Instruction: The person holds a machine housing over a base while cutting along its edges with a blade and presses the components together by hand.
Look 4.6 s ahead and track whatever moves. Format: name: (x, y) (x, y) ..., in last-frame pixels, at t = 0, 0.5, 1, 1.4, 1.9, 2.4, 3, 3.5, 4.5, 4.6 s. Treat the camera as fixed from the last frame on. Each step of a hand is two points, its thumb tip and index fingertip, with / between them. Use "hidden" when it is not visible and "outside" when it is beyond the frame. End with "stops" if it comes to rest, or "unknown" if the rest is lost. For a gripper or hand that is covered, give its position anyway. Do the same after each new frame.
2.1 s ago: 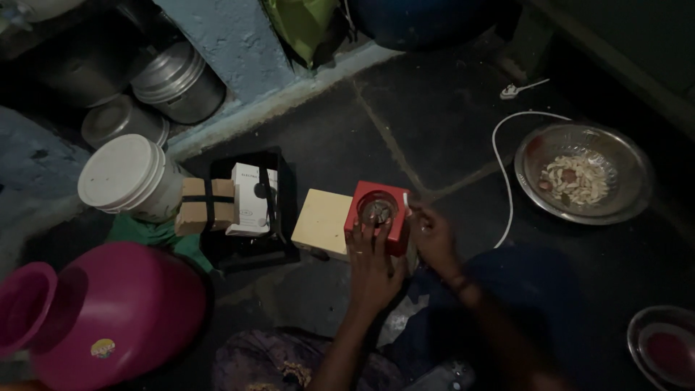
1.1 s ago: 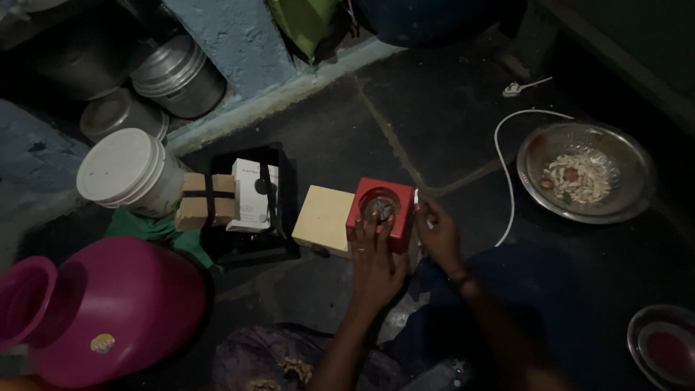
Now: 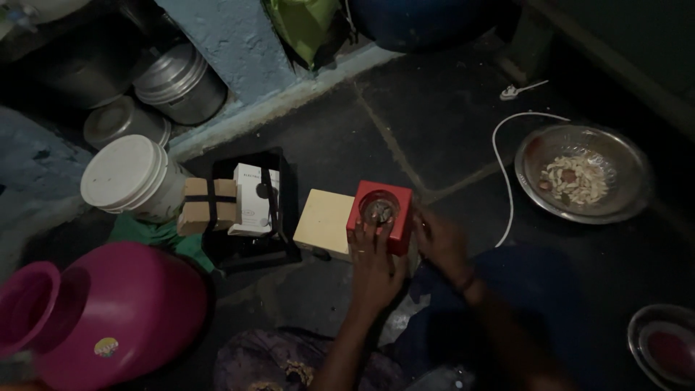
small knife with yellow handle: (421, 223) (422, 221) (427, 236) (429, 244) (433, 252) (423, 237) (432, 254) (433, 250) (434, 254) (428, 249)
right hand: (413, 220)/(413, 200) (414, 213)/(414, 193) (418, 221)/(421, 218) (418, 226)/(419, 228) (420, 240)/(424, 241) (418, 229)/(419, 228) (418, 235)/(422, 234) (418, 231)/(421, 228) (419, 243)/(424, 244) (416, 237)/(415, 232)

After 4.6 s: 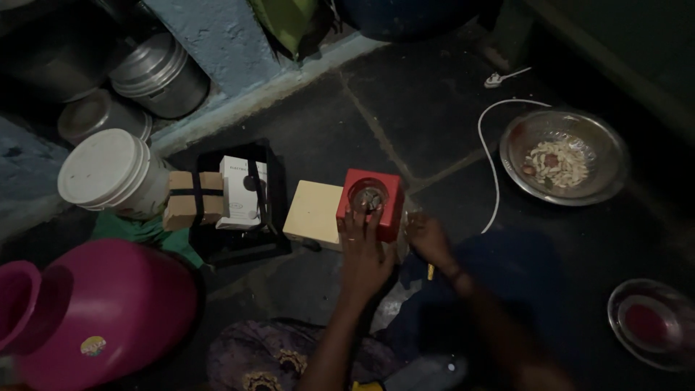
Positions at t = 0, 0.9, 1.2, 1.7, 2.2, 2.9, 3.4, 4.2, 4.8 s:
small knife with yellow handle: (418, 239) (418, 232) (416, 234) (424, 243) (416, 257) (407, 250) (418, 264) (423, 245) (415, 225)
left hand: (392, 244)/(376, 207) (395, 244)/(378, 207) (391, 245)/(378, 208) (381, 244)/(377, 217) (362, 238)/(362, 212) stops
right hand: (406, 227)/(405, 222) (409, 218)/(409, 209) (412, 213)/(410, 204) (433, 237)/(434, 231) (407, 246)/(404, 245) (407, 248)/(405, 243) (403, 245)/(404, 243) (410, 221)/(413, 224) (417, 205)/(412, 198)

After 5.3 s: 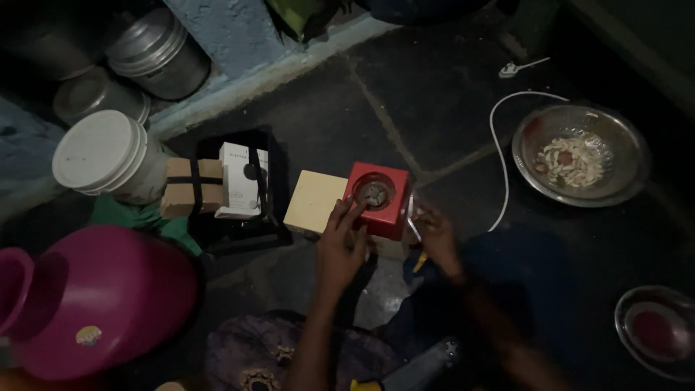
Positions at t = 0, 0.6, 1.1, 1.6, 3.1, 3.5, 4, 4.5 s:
red and cream mixer grinder housing: (362, 202) (361, 208) (368, 210) (371, 211) stops
small knife with yellow handle: (417, 236) (413, 253) (404, 239) (405, 235) (405, 235) (410, 241) (403, 235) (443, 225)
left hand: (363, 227)/(361, 203) (356, 225)/(359, 203) (389, 160)/(383, 160) (388, 163)/(380, 164) (385, 163)/(377, 166) (388, 165)/(379, 174) (388, 166)/(378, 171) (385, 164)/(377, 166)
right hand: (415, 221)/(416, 206) (410, 233)/(408, 228) (402, 239)/(400, 233) (403, 234)/(400, 220) (401, 238)/(400, 222) (401, 235)/(400, 226) (397, 237)/(398, 225) (451, 205)/(440, 195)

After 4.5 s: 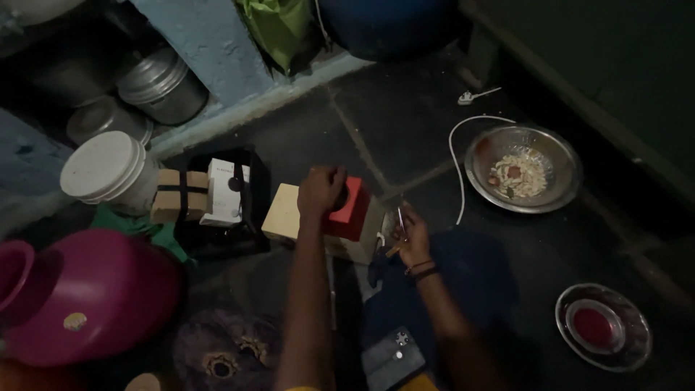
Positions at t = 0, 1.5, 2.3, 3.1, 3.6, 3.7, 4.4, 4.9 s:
small knife with yellow handle: (402, 227) (381, 214) (361, 214) (355, 202) (338, 195) (333, 194) (344, 200) hidden
left hand: (345, 168)/(341, 171) (292, 182)/(296, 173) (312, 209)/(307, 194) (324, 218)/(313, 195) (354, 246)/(295, 201) (358, 248)/(298, 205) (360, 249)/(307, 206) (361, 251)/(307, 207)
right hand: (408, 208)/(400, 200) (380, 221)/(381, 207) (358, 219)/(352, 206) (359, 195)/(356, 196) (324, 198)/(334, 195) (319, 198)/(332, 193) (340, 209)/(344, 202) (325, 208)/(332, 203)

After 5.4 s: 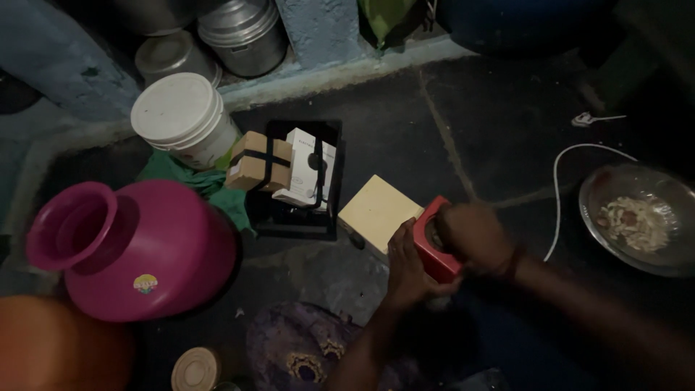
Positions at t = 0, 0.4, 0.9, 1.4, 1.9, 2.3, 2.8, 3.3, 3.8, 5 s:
small knife with yellow handle: hidden hidden hidden (470, 216) (474, 228) (487, 202) (491, 224) (492, 225) (493, 224) (513, 236)
left hand: (457, 284)/(409, 224) (457, 283)/(410, 224) (455, 285)/(409, 221) (458, 277)/(410, 220) (458, 274)/(410, 220) (454, 274)/(408, 216) (452, 271)/(431, 229) (454, 267)/(426, 219) (452, 264)/(433, 222) (455, 271)/(418, 219)
right hand: (438, 235)/(447, 221) (432, 223)/(440, 222) (435, 241)/(432, 232) (463, 228)/(450, 213) (457, 241)/(456, 237) (481, 206)/(477, 194) (481, 220)/(483, 214) (485, 224)/(484, 217) (484, 221)/(483, 217) (510, 231)/(511, 229)

